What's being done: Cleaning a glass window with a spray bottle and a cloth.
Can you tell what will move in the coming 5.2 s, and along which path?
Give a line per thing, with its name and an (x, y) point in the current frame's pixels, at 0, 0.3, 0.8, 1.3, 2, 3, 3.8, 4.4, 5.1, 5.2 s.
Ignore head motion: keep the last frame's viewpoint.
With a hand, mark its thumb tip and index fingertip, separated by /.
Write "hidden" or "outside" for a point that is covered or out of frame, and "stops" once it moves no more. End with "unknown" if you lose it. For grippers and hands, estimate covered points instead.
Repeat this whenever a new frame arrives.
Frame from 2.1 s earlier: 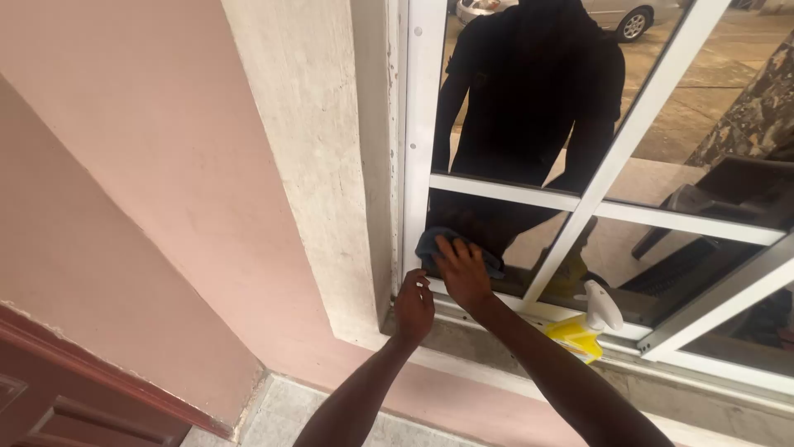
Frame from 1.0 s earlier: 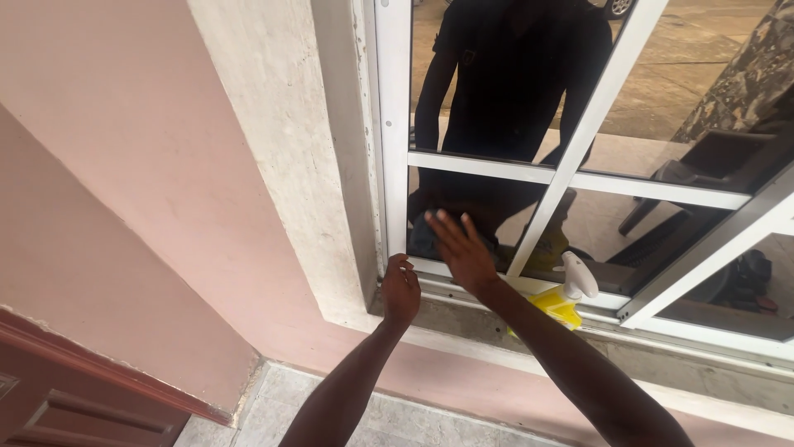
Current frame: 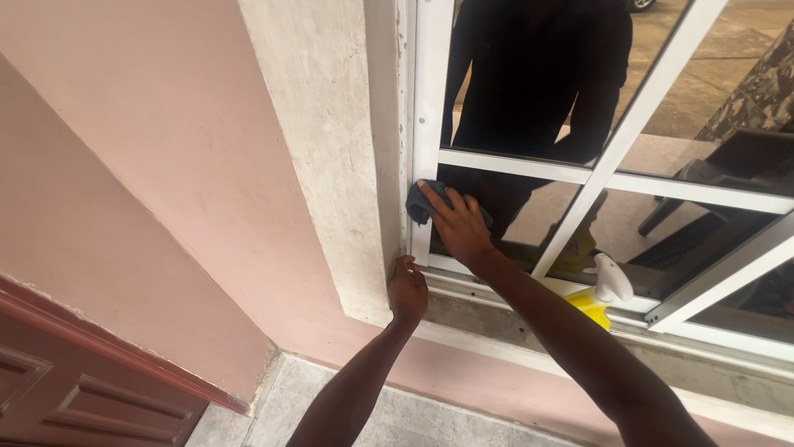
dark blue cleaning cloth: (437, 204) (430, 237) (433, 260) (424, 221) (444, 207) (477, 176) (545, 229) (516, 210) (534, 218) (520, 217)
left hand: (414, 272)/(411, 258) (408, 271)/(407, 259) (409, 277)/(407, 265) (417, 274)/(414, 261) (426, 252)/(422, 237) (439, 240)/(439, 222) (469, 182)/(484, 159) (476, 177)/(487, 159) (467, 181)/(477, 155) (468, 183)/(477, 156)
right hand: (441, 219)/(430, 208) (433, 249)/(423, 237) (426, 282)/(418, 272) (429, 236)/(417, 213) (441, 226)/(439, 220) (488, 194)/(483, 178) (562, 223)/(587, 218) (494, 213)/(503, 191) (490, 223)/(490, 212) (472, 229)/(471, 218)

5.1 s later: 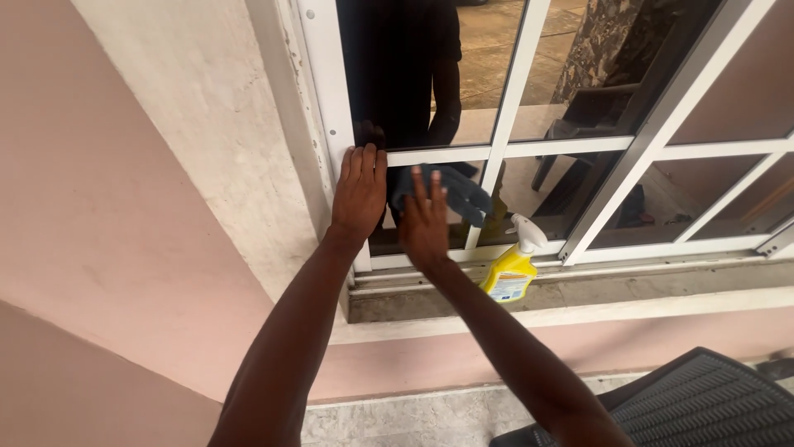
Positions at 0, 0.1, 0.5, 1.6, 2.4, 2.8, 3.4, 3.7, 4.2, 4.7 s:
dark blue cleaning cloth: (444, 192) (433, 194) (453, 197) (465, 175) (458, 217) (444, 194) (403, 199) (399, 210) (424, 240) (425, 253)
left hand: (376, 174)/(378, 148) (378, 176)/(378, 149) (377, 184)/(378, 152) (382, 183)/(380, 154) (380, 190)/(378, 154) (376, 196)/(375, 155) (405, 224)/(393, 207) (398, 208)/(406, 216) (379, 216)/(397, 221) (401, 236)/(415, 238)
right hand: (409, 208)/(406, 197) (395, 218)/(391, 207) (425, 221)/(421, 215) (457, 189)/(472, 177) (453, 235)/(475, 218) (444, 202)/(449, 182) (410, 213)/(409, 197) (410, 231)/(404, 209) (445, 215)/(437, 204) (439, 225)/(436, 197)

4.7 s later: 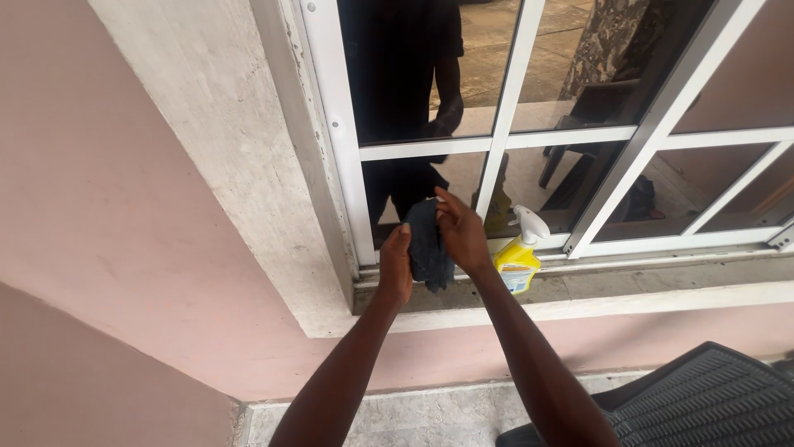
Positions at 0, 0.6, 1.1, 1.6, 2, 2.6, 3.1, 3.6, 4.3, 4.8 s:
dark blue cleaning cloth: (428, 243) (427, 252) (424, 249) (416, 246) (412, 249) (415, 250) (410, 245) (409, 189) (406, 213) (414, 179)
left hand: (404, 226)/(419, 229) (402, 222)/(405, 216) (378, 232)/(381, 228) (399, 241)/(415, 238) (397, 241)/(398, 240) (404, 244)/(401, 248) (402, 237)/(402, 243) (394, 188)/(399, 194) (396, 212)/(396, 219) (392, 190)/(398, 199)
right hand: (442, 215)/(439, 188) (437, 229)/(439, 211) (454, 228)/(449, 235) (423, 240)/(416, 236) (430, 247)/(435, 247) (417, 243)/(430, 245) (414, 238)/(431, 236) (412, 187)/(423, 182) (414, 213)/(422, 209) (399, 193)/(405, 171)

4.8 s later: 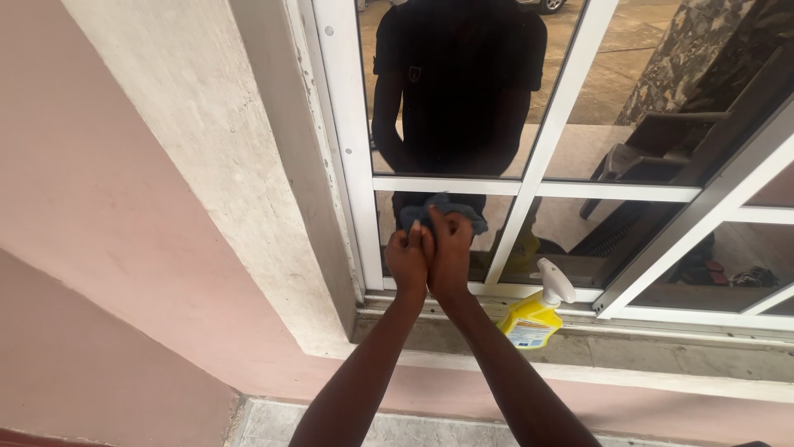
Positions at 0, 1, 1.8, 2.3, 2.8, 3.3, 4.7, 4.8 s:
dark blue cleaning cloth: (442, 217) (443, 220) (439, 213) (434, 212) (433, 171) (441, 169) (413, 217) (406, 234)
left hand: (417, 225)/(422, 234) (378, 244)/(376, 234) (380, 246)/(376, 236) (383, 247)/(379, 236) (384, 245)/(380, 233) (376, 245)/(373, 235) (368, 258)/(365, 242) (366, 259)/(363, 244)
right hand: (423, 233)/(433, 209) (439, 252)/(420, 224) (438, 241)/(417, 215) (436, 248)/(405, 223) (419, 206)/(395, 178) (422, 195)/(409, 171) (407, 256)/(386, 233) (412, 268)/(390, 250)

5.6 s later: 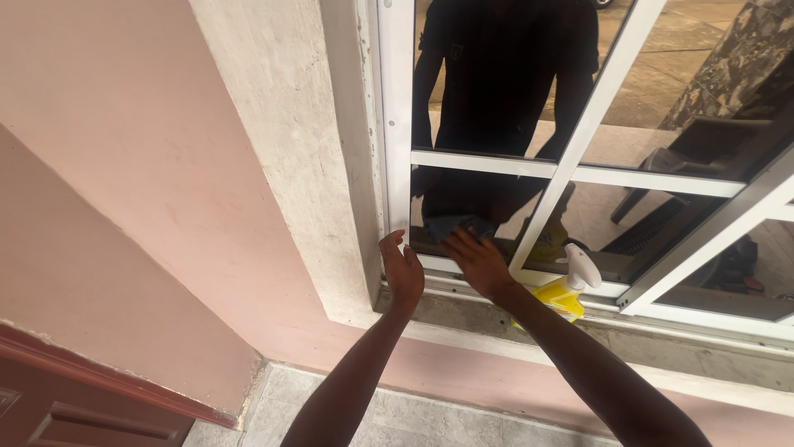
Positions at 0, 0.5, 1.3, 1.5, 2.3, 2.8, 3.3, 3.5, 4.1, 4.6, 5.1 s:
dark blue cleaning cloth: (457, 230) (440, 242) (449, 240) (456, 209) (434, 219) (418, 192) (429, 229) (440, 199) (445, 235) (505, 206) (510, 202)
left hand: (407, 247)/(402, 231) (403, 258)/(398, 241) (407, 260)/(402, 242) (406, 260)/(401, 241) (404, 259)/(398, 242) (401, 261)/(393, 242) (397, 262)/(396, 246) (397, 263)/(396, 246) (404, 269)/(405, 253) (431, 235)/(437, 215) (480, 176)/(491, 155)
right hand: (461, 264)/(441, 242) (450, 273)/(435, 257) (457, 272)/(440, 256) (453, 240)/(435, 222) (435, 248)/(418, 233) (416, 224)/(396, 210) (430, 259)/(420, 251) (432, 228)/(412, 206) (444, 260)/(429, 247) (494, 230)/(487, 203) (495, 227)/(486, 202)

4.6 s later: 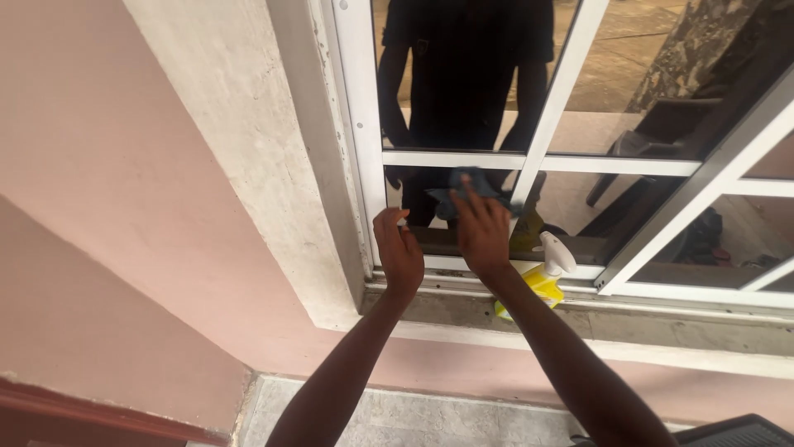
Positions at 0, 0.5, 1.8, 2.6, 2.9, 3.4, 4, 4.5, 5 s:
dark blue cleaning cloth: (473, 195) (477, 191) (494, 201) (477, 195) (487, 208) (474, 209) (467, 251) (470, 235) (468, 250)
left hand: (402, 229)/(406, 210) (444, 168)/(453, 147) (439, 176)/(450, 154) (440, 182)/(447, 156) (441, 192)/(447, 160) (438, 201)/(448, 164) (450, 203)/(471, 171) (448, 203)/(469, 176) (442, 203)/(466, 178)
right hand: (464, 219)/(455, 193) (466, 217)/(455, 193) (478, 216)/(496, 192) (445, 215)/(459, 190) (472, 228)/(494, 201) (442, 218)/(485, 209) (465, 262)/(491, 253) (449, 248)/(476, 226) (452, 258)/(479, 249)

